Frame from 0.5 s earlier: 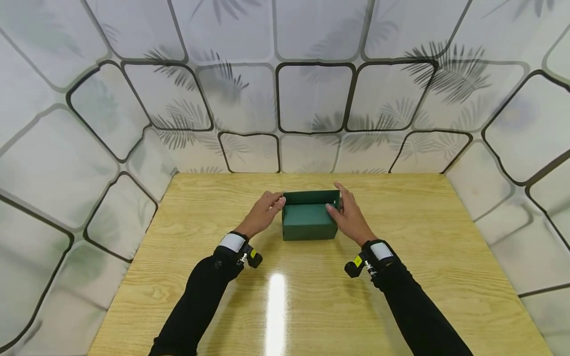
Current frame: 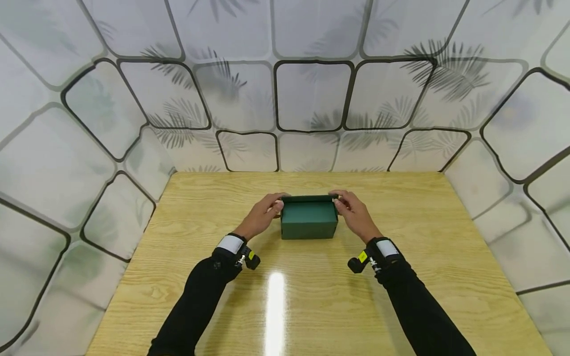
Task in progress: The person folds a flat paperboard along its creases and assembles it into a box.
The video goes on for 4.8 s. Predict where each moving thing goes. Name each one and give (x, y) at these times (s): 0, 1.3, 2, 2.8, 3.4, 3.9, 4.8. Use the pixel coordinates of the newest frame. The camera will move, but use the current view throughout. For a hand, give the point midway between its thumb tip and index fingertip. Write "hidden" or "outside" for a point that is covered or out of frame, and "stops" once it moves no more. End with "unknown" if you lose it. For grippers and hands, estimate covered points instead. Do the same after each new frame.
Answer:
green paperboard box: (309, 218) (308, 221) (307, 222) (309, 230) (307, 231) (309, 228) (310, 226)
left hand: (287, 200) (284, 203) (284, 211) (286, 227) (289, 230) (291, 228) (292, 226)
right hand: (331, 197) (331, 205) (332, 214) (328, 228) stops

